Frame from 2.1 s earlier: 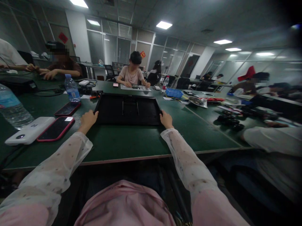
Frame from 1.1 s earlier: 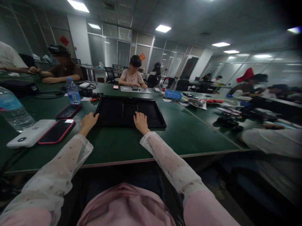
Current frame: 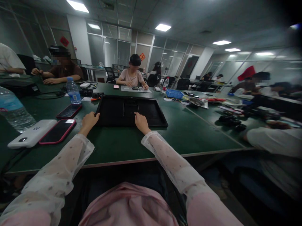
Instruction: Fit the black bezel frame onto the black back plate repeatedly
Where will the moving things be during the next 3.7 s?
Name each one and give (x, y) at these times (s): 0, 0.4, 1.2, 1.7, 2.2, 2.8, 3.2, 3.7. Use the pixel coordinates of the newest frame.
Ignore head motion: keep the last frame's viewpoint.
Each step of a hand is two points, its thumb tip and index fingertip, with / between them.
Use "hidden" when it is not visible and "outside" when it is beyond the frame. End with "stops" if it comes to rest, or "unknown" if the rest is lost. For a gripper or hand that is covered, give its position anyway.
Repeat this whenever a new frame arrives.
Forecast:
black rectangular bezel frame: (130, 112) (130, 111) (129, 110) (128, 111) (127, 112) (130, 111) (157, 107) hidden
black back plate: (131, 112) (131, 112) (131, 112) (131, 112) (128, 112) (130, 111) (157, 107) hidden
left hand: (99, 114)/(96, 116) (99, 114)/(95, 116) (124, 117)/(125, 113) (96, 113)/(91, 110) (93, 113)/(92, 113) stops
right hand: (136, 116)/(135, 113) (135, 116)/(135, 114) (132, 116)/(132, 115) (161, 113)/(164, 110) (158, 117)/(158, 113) (160, 115)/(159, 112) (175, 118)/(180, 114) unknown

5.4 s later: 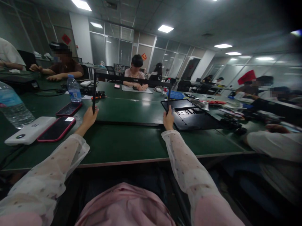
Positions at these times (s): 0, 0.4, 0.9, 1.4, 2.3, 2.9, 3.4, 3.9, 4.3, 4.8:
black rectangular bezel frame: (132, 102) (129, 113) (131, 115) (132, 113) (133, 104) (130, 91) (130, 85) (136, 107) (139, 106) (136, 109)
black back plate: (190, 115) (190, 115) (190, 115) (190, 115) (191, 115) (177, 111) (137, 106) (137, 110) stops
left hand: (97, 110)/(96, 107) (100, 115)/(98, 116) unknown
right hand: (164, 112)/(168, 107) (162, 119)/(161, 115) (164, 121)/(163, 116) (163, 121)/(162, 116) (185, 119)/(185, 115) (160, 114)/(165, 111) (152, 118)/(155, 109) (168, 108)/(168, 107) (169, 114)/(171, 109) (168, 115)/(169, 113)

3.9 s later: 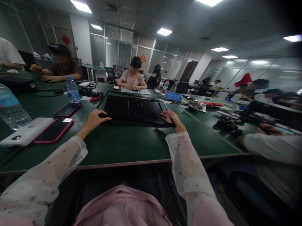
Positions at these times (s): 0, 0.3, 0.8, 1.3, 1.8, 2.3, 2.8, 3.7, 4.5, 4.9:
black rectangular bezel frame: (135, 108) (137, 107) (135, 110) (134, 111) (129, 110) stops
left hand: (111, 118)/(106, 115) (115, 121)/(112, 118) (117, 121)/(113, 121) (101, 116)/(100, 114) (97, 115)/(95, 114) (98, 117)/(95, 115) (99, 117)/(95, 115) (98, 114)/(96, 115) (111, 108)/(112, 105) (126, 118)/(126, 114)
right hand: (167, 109)/(167, 108) (168, 116)/(169, 110) (166, 116)/(167, 115) (166, 119)/(166, 115) (163, 117)/(163, 114) (163, 118)/(162, 115) (162, 119)/(162, 115) (162, 117)/(162, 116) (143, 114)/(144, 111) (132, 116)/(134, 114)

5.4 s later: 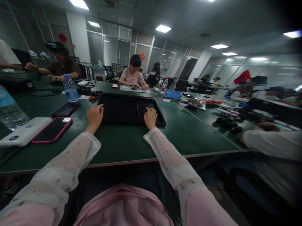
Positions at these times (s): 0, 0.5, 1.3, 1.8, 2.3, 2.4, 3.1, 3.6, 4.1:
black rectangular bezel frame: (129, 110) (126, 110) (137, 108) (184, 111) (194, 104) (187, 99) (134, 103) (130, 112) (134, 114)
black back plate: (130, 110) (127, 110) (137, 108) (184, 111) (187, 113) stops
left hand: (102, 109)/(102, 105) (86, 110)/(85, 107) (86, 111)/(86, 109) (87, 112)/(87, 109) (87, 112)/(88, 109) (88, 112)/(88, 109) (97, 109)/(96, 107) (97, 114)/(97, 115) (117, 122)/(115, 118)
right hand: (147, 114)/(147, 108) (156, 118)/(158, 115) (162, 113)/(163, 109) (195, 122)/(206, 122) (197, 119)/(214, 116) (188, 112)/(199, 105) (165, 111)/(170, 106) (160, 118)/(160, 112) (164, 118)/(165, 114)

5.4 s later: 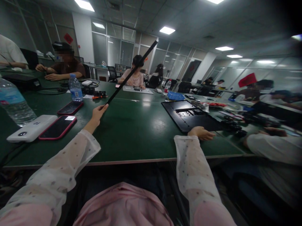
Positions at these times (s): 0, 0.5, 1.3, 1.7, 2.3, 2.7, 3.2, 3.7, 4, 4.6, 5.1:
black rectangular bezel frame: (131, 74) (127, 69) (140, 83) (139, 102) (140, 108) (138, 109) stops
black back plate: (190, 116) (186, 113) (138, 109) stops
left hand: (109, 104)/(107, 107) (108, 103)/(105, 107) (110, 106)/(107, 105) (117, 113)/(115, 110) (117, 116)/(117, 114) (119, 117)/(115, 117) (105, 109)/(105, 110) (107, 111)/(104, 110) stops
right hand: (191, 119)/(196, 113) (178, 122)/(189, 120) (170, 112)/(170, 112) (167, 111)/(168, 111) (169, 119)/(169, 114) stops

